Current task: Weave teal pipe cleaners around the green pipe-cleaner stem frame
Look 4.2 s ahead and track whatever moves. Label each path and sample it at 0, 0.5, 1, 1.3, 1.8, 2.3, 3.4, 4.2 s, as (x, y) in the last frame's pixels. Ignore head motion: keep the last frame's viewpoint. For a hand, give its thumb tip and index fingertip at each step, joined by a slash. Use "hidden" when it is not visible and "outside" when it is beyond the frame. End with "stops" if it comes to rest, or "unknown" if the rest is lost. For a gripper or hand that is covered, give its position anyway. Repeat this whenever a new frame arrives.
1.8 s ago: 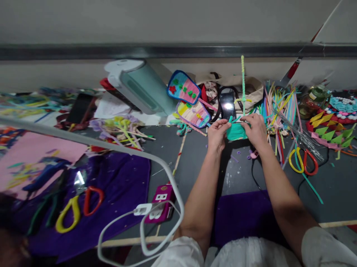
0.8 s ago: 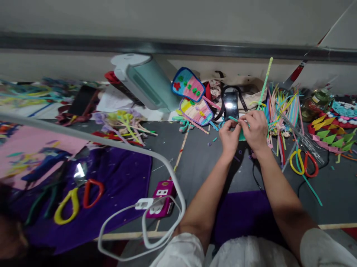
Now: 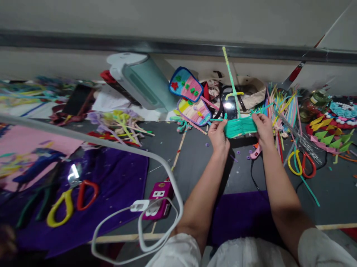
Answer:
left hand: (227, 120)/(222, 125) (227, 119)/(221, 126) (225, 118)/(221, 126) (227, 117)/(225, 120) (227, 118)/(224, 119) (229, 119)/(228, 121) (230, 119)/(229, 119) (237, 120)/(236, 123)
right hand: (253, 114)/(254, 118) (250, 116)/(254, 119) (251, 117)/(254, 118) (253, 116)/(256, 119) (250, 114)/(252, 120) (250, 113)/(253, 119) (258, 115)/(265, 113) (243, 120)/(243, 122)

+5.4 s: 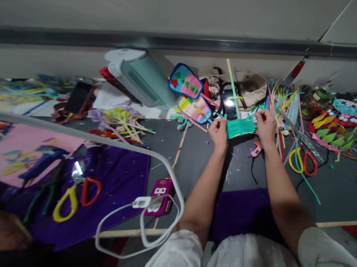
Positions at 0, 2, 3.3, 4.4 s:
left hand: (225, 118)/(226, 124) (225, 118)/(222, 120) stops
right hand: (257, 112)/(256, 116) (257, 111)/(258, 117) (248, 115)/(249, 119) (251, 114)/(252, 118)

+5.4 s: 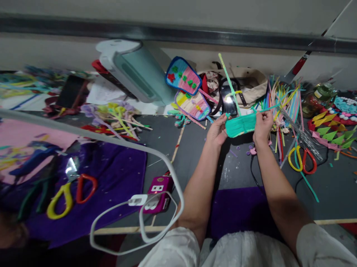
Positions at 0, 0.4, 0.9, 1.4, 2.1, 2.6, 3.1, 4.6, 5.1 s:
left hand: (229, 117)/(227, 115) (232, 116)/(220, 112) (227, 116)/(224, 119) (225, 112)/(221, 117) (225, 113)/(221, 117) (228, 118)/(226, 118) stops

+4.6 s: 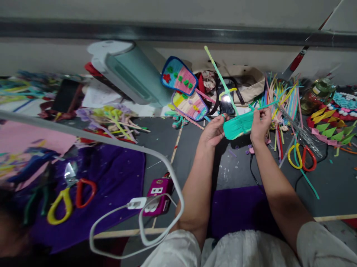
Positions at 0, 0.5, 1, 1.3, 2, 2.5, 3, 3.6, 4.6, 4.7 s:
teal woven pipe-cleaner piece with green stem: (239, 125) (239, 123) (233, 124) (231, 124) (236, 125) (237, 124) (235, 123) (234, 123) (235, 118) (234, 118)
left hand: (227, 117)/(226, 117) (228, 114)/(223, 118) (224, 116)/(221, 120) (221, 117)/(220, 120) (222, 117)/(218, 119) (223, 114)/(219, 116) (227, 114)/(225, 115) (223, 112)/(224, 112) (230, 115)/(227, 108) (228, 115)/(225, 107)
right hand: (258, 109)/(258, 114) (257, 109)/(257, 114) (244, 113)/(243, 116) (238, 116)/(238, 118) (254, 105)/(255, 112) (255, 107)/(256, 113) (250, 109)/(252, 112) (246, 113)/(250, 115) (252, 109)/(254, 112) (249, 110)/(253, 113)

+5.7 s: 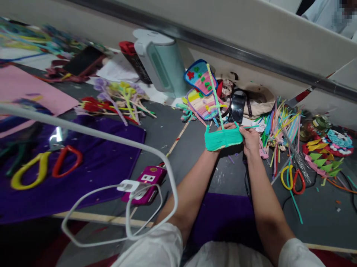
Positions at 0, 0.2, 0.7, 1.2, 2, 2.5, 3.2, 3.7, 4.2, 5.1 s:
teal woven pipe-cleaner piece with green stem: (224, 138) (222, 140) (224, 142) (223, 142) (224, 142) (228, 142) (230, 145) (233, 138) (236, 132) (241, 131)
right hand: (239, 128)/(242, 128) (237, 128)/(239, 128) (239, 126)/(242, 128) (240, 126)/(238, 127) (238, 129)/(237, 130) (242, 128)/(241, 129) (243, 130)/(240, 131) (247, 127)/(245, 129) (252, 126)/(250, 126) (250, 126)/(246, 126)

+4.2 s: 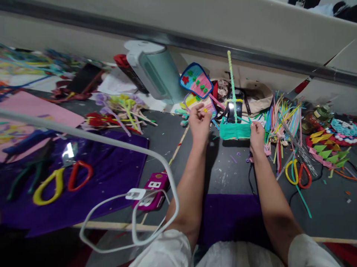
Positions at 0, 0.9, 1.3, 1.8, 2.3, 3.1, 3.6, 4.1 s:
teal woven pipe-cleaner piece with green stem: (235, 131) (241, 129) (242, 127) (238, 124) (233, 124) stops
left hand: (214, 111)/(206, 104) (239, 124)/(241, 126) (243, 125)/(243, 129) (229, 118)/(228, 118) (244, 124)/(242, 121) (244, 123)/(243, 120) (246, 123)/(245, 122) (243, 123)/(243, 120)
right hand: (252, 123)/(250, 124) (249, 123)/(245, 124) (249, 124)/(246, 125) (255, 120)/(253, 122) (249, 122)/(251, 122) (256, 119)/(259, 123) (254, 120)/(254, 121) (251, 119)/(251, 125)

